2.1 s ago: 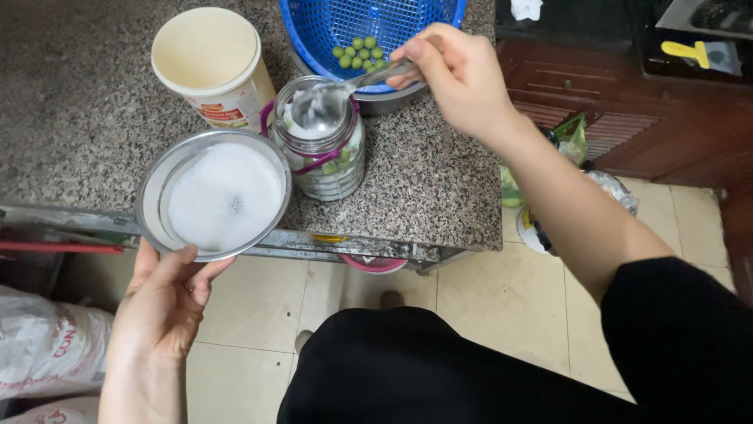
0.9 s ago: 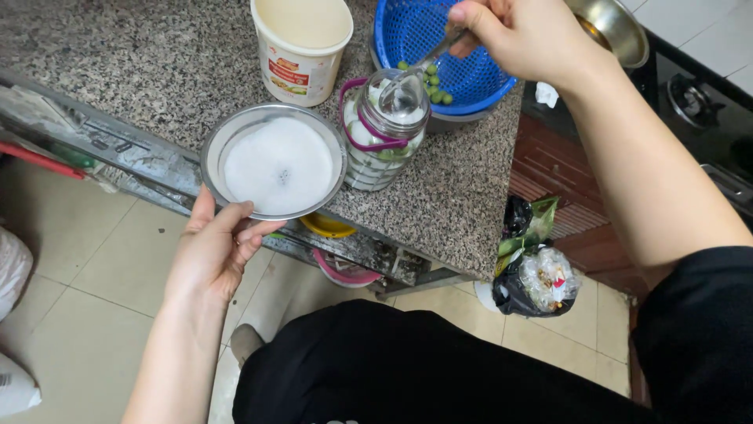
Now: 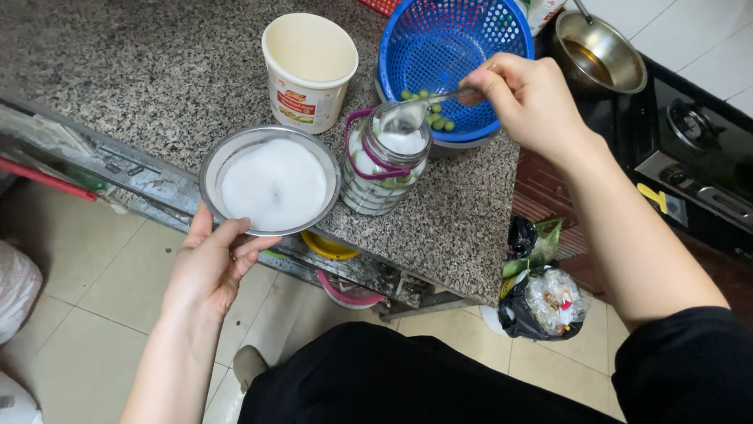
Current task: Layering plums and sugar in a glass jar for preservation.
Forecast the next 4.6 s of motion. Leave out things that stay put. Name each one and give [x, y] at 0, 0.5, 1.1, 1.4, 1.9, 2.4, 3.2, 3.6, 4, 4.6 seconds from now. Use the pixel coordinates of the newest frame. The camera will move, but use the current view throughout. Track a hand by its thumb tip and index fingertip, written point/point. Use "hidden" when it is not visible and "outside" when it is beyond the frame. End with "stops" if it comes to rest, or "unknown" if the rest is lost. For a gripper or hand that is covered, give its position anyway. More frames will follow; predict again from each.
steel bowl of sugar: [269, 181] [280, 178] [295, 172] [297, 171] [307, 170] [326, 167] [378, 139] [380, 131] [363, 134] [366, 145]
large metal spoon: [433, 100] [442, 102] [462, 94] [465, 96] [478, 107] [501, 112] [496, 101] [465, 113] [451, 131] [433, 141]
left hand: [239, 227]/[226, 193] [251, 218]/[234, 190] [270, 206]/[239, 180] [272, 208]/[247, 180] [276, 212]/[266, 178] [293, 207]/[280, 171] [349, 174]/[338, 134] [351, 168]/[335, 125] [336, 172]/[309, 126] [341, 179]/[309, 145]
right hand: [477, 73]/[470, 83] [480, 97]/[475, 104] [492, 100]/[487, 105] [494, 106]/[492, 110] [507, 119]/[505, 121] [529, 121]/[524, 124] [558, 124]/[538, 115] [515, 154]/[508, 140] [509, 142]/[490, 144] [520, 136]/[498, 143]

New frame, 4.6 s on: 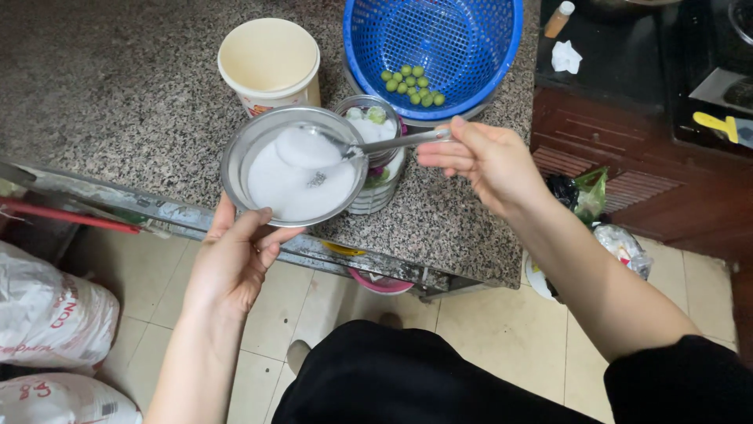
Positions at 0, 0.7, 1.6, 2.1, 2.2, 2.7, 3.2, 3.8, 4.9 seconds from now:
steel bowl of sugar: [294, 166] [280, 177] [278, 186] [281, 189] [280, 189] [273, 190] [280, 184] [270, 183] [259, 191]
large metal spoon: [362, 148] [423, 108] [418, 126] [411, 126] [413, 118] [406, 138] [416, 139] [409, 145] [403, 129]
left hand: [265, 212]/[235, 178] [253, 220]/[226, 191] [250, 234]/[229, 203] [250, 241]/[238, 207] [249, 242]/[237, 208] [245, 243]/[232, 207] [251, 238]/[239, 199] [244, 230]/[222, 201] [234, 237]/[207, 210]
right hand: [460, 123]/[440, 134] [495, 112]/[478, 112] [478, 157]/[467, 152] [471, 162]/[462, 153] [471, 156]/[463, 147] [468, 177]/[461, 170] [480, 174]/[472, 166] [469, 170]/[457, 171] [459, 162]/[449, 164]

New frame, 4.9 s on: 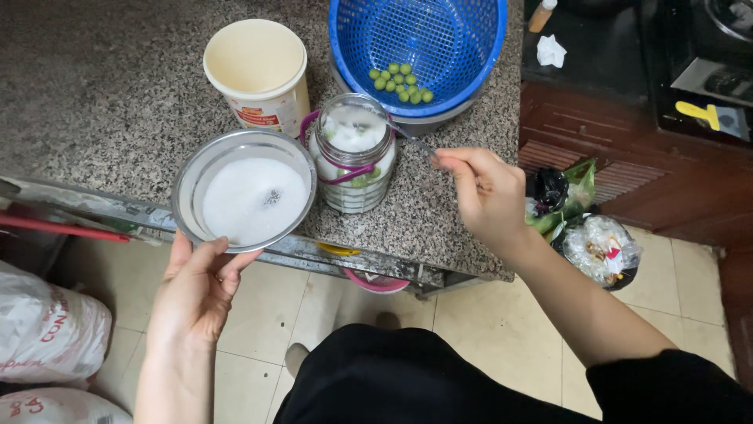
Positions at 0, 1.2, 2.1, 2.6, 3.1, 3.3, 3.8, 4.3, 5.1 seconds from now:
steel bowl of sugar: [245, 191] [281, 173] [265, 177] [264, 181] [260, 183] [261, 183] [258, 182] [255, 186] [252, 187]
large metal spoon: [388, 122] [325, 187] [407, 113] [403, 117] [405, 109] [400, 107] [395, 125] [409, 110] [400, 107]
left hand: [221, 238]/[192, 212] [257, 222]/[221, 194] [248, 221]/[215, 201] [244, 227]/[215, 206] [242, 229]/[212, 208] [242, 229]/[212, 208] [239, 229]/[210, 210] [236, 232]/[208, 212] [235, 233]/[204, 214]
right hand: [445, 154]/[436, 156] [417, 169]/[400, 175] [488, 114]/[471, 112] [485, 122]/[468, 118] [475, 133]/[461, 127] [462, 143]/[452, 138] [474, 143]/[461, 139] [474, 127]/[464, 129] [463, 117]/[452, 122]

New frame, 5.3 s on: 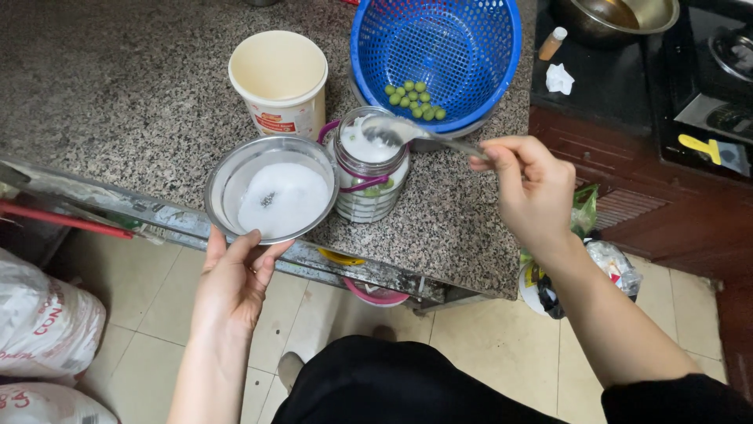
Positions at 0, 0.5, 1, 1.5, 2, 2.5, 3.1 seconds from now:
large metal spoon: [428, 135] [413, 127] [409, 132] [405, 136] [396, 144] [411, 125] [407, 132]
left hand: [253, 232]/[224, 214] [252, 236]/[222, 217] [252, 239]/[222, 219] [254, 244]/[225, 224] [257, 246]/[229, 225] [253, 248]/[224, 231] [254, 244]/[229, 223]
right hand: [491, 144]/[481, 147] [471, 141]/[461, 145] [467, 147]/[456, 151] [454, 155]/[446, 160] [454, 155]/[443, 159] [465, 144]/[456, 148] [461, 156]/[453, 155]

